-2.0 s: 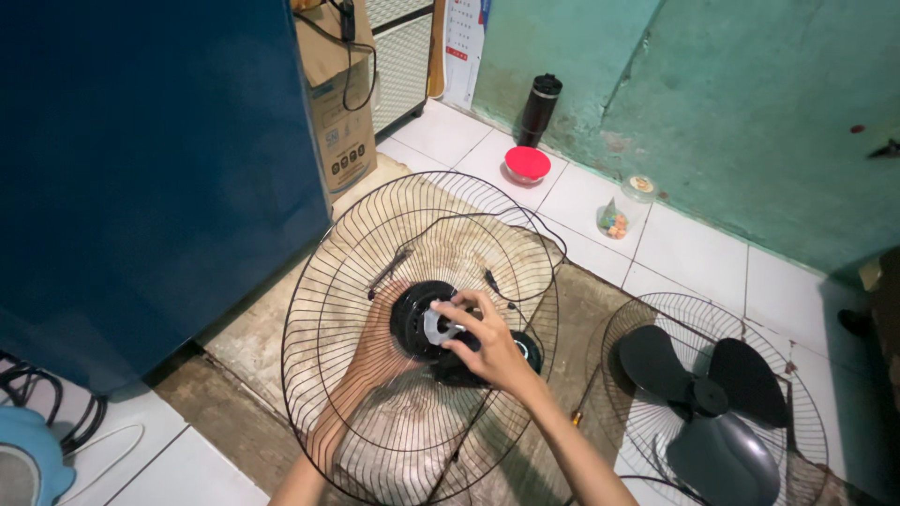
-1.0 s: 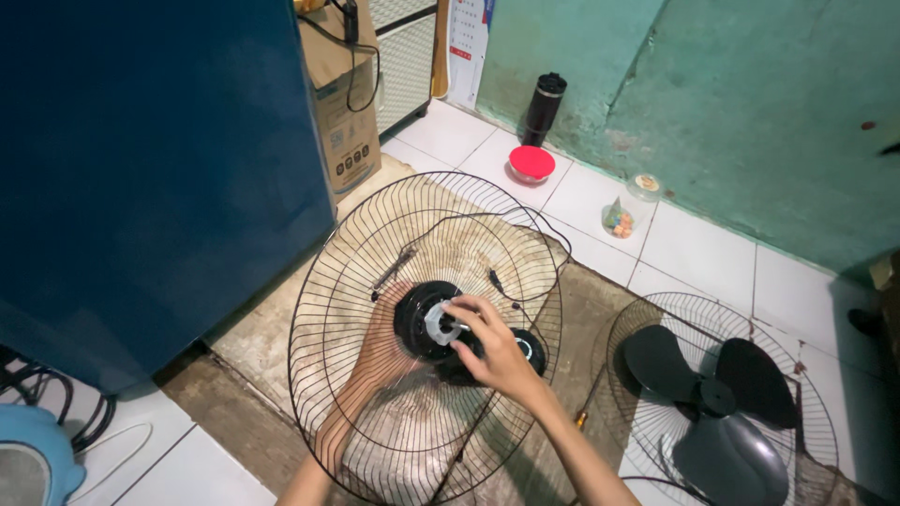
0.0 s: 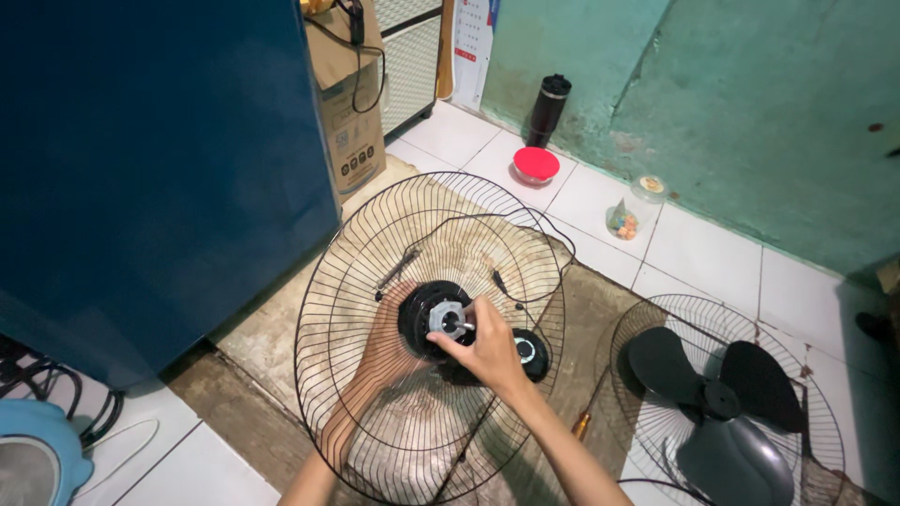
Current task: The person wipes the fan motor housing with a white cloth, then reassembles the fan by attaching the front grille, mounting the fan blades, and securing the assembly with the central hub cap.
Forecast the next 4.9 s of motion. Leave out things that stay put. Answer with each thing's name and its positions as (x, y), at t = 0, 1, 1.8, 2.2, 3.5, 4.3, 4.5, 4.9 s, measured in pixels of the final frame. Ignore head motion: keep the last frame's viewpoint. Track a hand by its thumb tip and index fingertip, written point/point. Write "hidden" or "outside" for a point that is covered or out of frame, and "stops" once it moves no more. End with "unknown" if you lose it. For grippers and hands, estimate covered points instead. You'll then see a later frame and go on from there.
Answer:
left hand: (445, 356)/(415, 296) (441, 354)/(410, 291) (442, 353)/(415, 295) (440, 357)/(410, 292) (432, 376)/(404, 300) stops
right hand: (432, 339)/(465, 314) (436, 358)/(449, 295) (425, 350)/(464, 283) (447, 346)/(443, 306) (436, 363)/(463, 293) (432, 362)/(464, 294) (432, 361)/(475, 299) (441, 360)/(515, 303)

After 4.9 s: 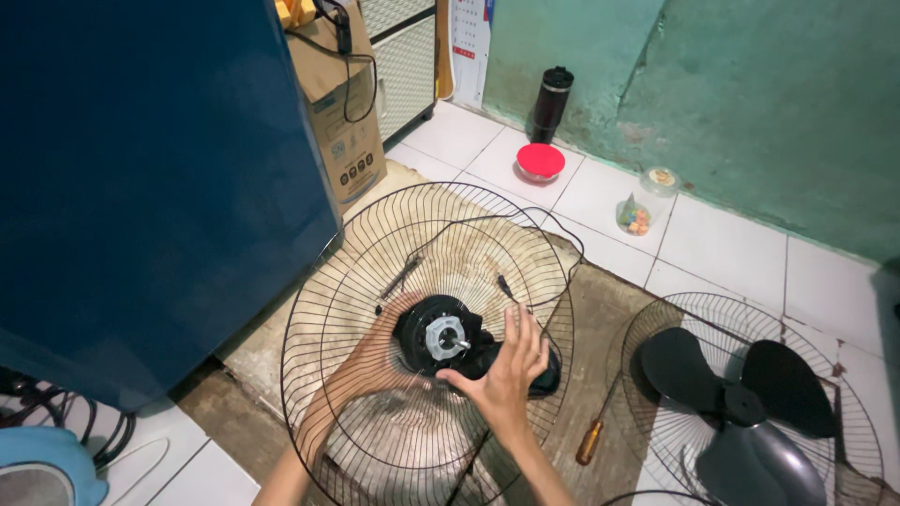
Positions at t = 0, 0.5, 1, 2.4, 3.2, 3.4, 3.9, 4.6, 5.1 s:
left hand: (428, 390)/(413, 303) (427, 385)/(414, 300) (423, 387)/(416, 304) (424, 394)/(414, 308) (383, 398)/(383, 352) (355, 384)/(364, 359) (348, 374)/(362, 363) (357, 370)/(374, 358) (359, 374)/(371, 361)
right hand: (438, 375)/(511, 314) (437, 373)/(463, 320) (435, 374)/(448, 317) (431, 372)/(459, 306) (544, 377)/(533, 372) (543, 359)/(532, 356) (546, 343)/(554, 331) (450, 367)/(443, 320) (437, 363)/(453, 319)

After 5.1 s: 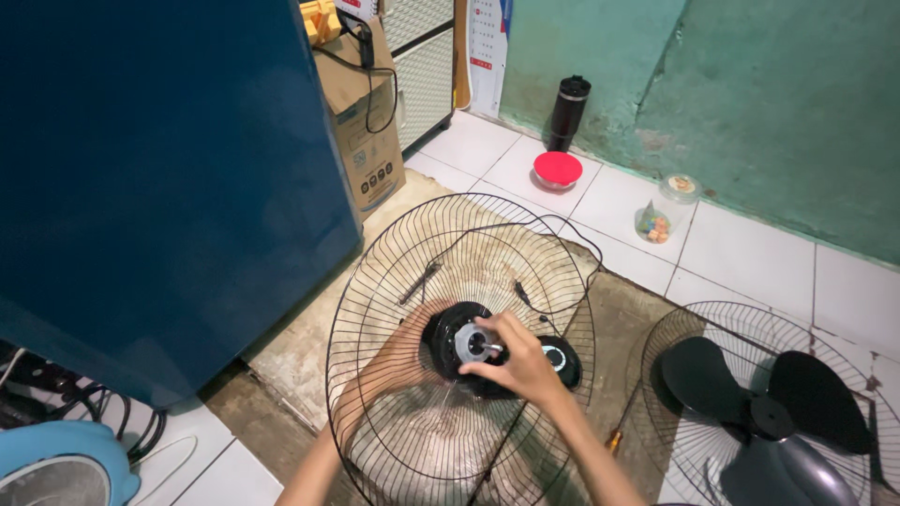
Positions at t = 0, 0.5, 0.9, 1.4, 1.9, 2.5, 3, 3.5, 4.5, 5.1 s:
left hand: (381, 379)/(393, 367) (387, 387)/(399, 374) (390, 390)/(401, 373) (394, 384)/(406, 379) (397, 386)/(408, 373) (394, 388)/(406, 380) (422, 366)/(433, 358) (402, 398)/(413, 384) (401, 385)/(413, 368) (389, 346)/(408, 335)
right hand: (461, 369)/(477, 326) (467, 376)/(476, 326) (464, 375)/(494, 319) (469, 370)/(482, 316) (457, 363)/(491, 319) (461, 366)/(495, 298) (475, 382)/(470, 326) (469, 379)/(481, 321) (465, 369)/(495, 326) (473, 361)/(503, 320)

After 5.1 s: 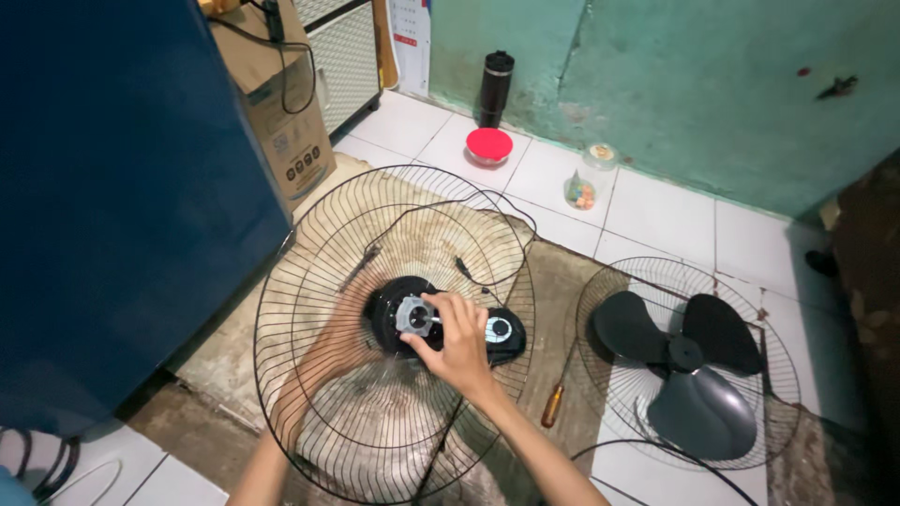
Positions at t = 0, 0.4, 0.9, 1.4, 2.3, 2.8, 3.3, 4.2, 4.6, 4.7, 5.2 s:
black fan motor housing with control base: (408, 315) (404, 317) (419, 313) (418, 320) (417, 321) (417, 343) (405, 339) (395, 327) stops
black plastic grille rim ring: (655, 475) (655, 475) (655, 475) (655, 475) outside outside (508, 414) (307, 405) (325, 383) (334, 391) (342, 397)
left hand: (321, 337)/(341, 324) (257, 370)/(269, 326) (274, 280)/(283, 252) (283, 337)/(284, 310) (289, 341)/(280, 310) (278, 355)/(281, 323) (250, 352)/(257, 319) (240, 368)/(220, 342) (225, 332)/(224, 315) (224, 328)/(222, 307) (229, 329)/(231, 297)
right hand: (406, 341)/(432, 296) (532, 329)/(542, 316) (517, 384)/(506, 377) (517, 389)/(506, 385) outside outside (702, 242)/(692, 235) (526, 211)/(518, 213) (533, 222)/(524, 222) (534, 228)/(527, 226) (535, 243)/(529, 214)

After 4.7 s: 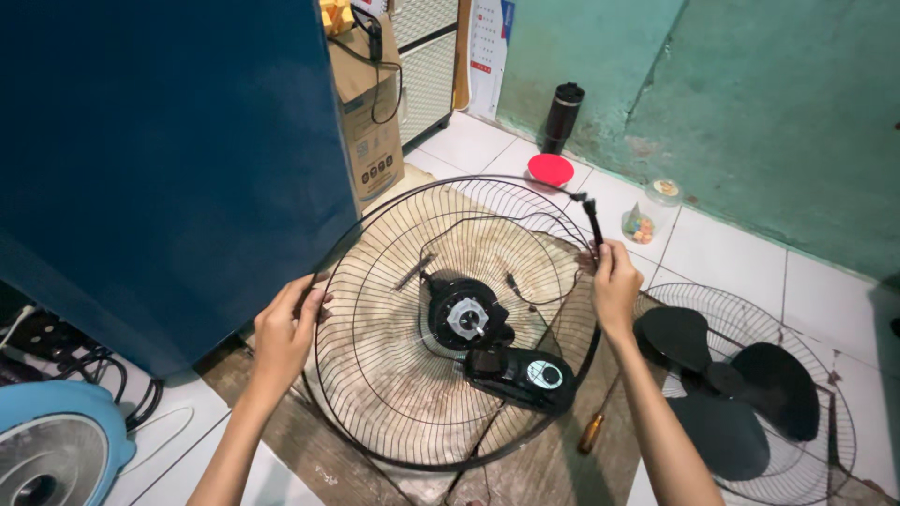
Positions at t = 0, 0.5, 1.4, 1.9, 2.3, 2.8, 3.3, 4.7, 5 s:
black plastic grille rim ring: (457, 320) (460, 328) (472, 325) (476, 321) (472, 315) (472, 310) (463, 314) (461, 321) (459, 321)
left hand: (320, 291)/(320, 274) (324, 292)/(329, 265) (345, 256)/(344, 236) (348, 255)/(347, 240) (348, 267)/(345, 244) (349, 274)/(345, 251) (332, 358)/(316, 346) (465, 462)/(462, 438) (462, 460)/(453, 446)
right hand: (604, 244)/(597, 241) (604, 258)/(601, 230) (612, 266)/(613, 238) (614, 267)/(613, 240) (609, 275)/(608, 256) (601, 326)/(607, 311) (582, 379)/(586, 365) (582, 384)/(580, 372) (578, 385)/(579, 377)

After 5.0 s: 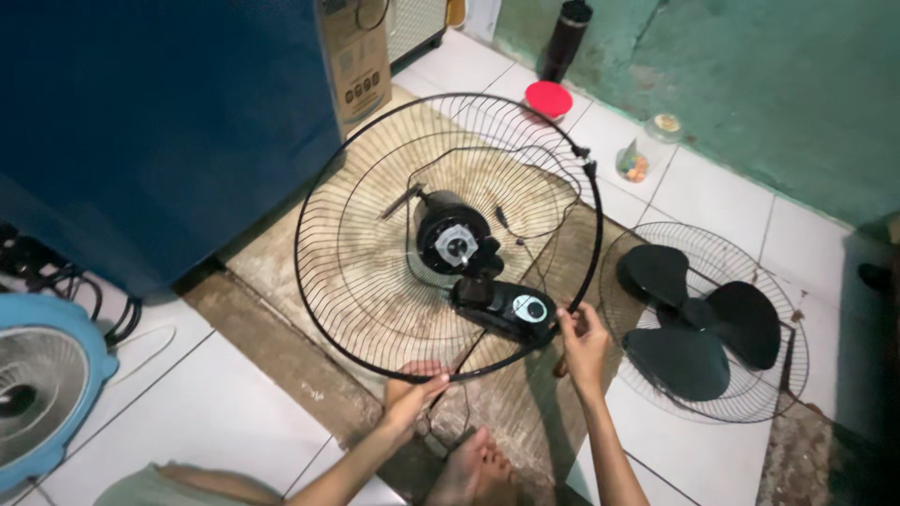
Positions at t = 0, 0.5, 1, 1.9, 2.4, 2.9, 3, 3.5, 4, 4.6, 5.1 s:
left hand: (444, 375)/(436, 362) (440, 375)/(432, 362) (316, 274)/(315, 261) (325, 233)/(326, 215) (318, 217)/(309, 199) (321, 218)/(320, 196) (320, 220)/(318, 197) (319, 222)/(317, 198) (319, 225)/(315, 201) (322, 223)/(321, 199) (327, 280)/(326, 256)
right hand: (562, 310)/(564, 303) (607, 226)/(615, 206) (607, 196)/(612, 174) (612, 207)/(615, 190) (607, 199)/(608, 182) (538, 88)/(533, 72) (519, 88)/(511, 74) (548, 102)/(542, 87) (582, 131)/(580, 124) (613, 218)/(615, 213) (608, 301)/(574, 293)

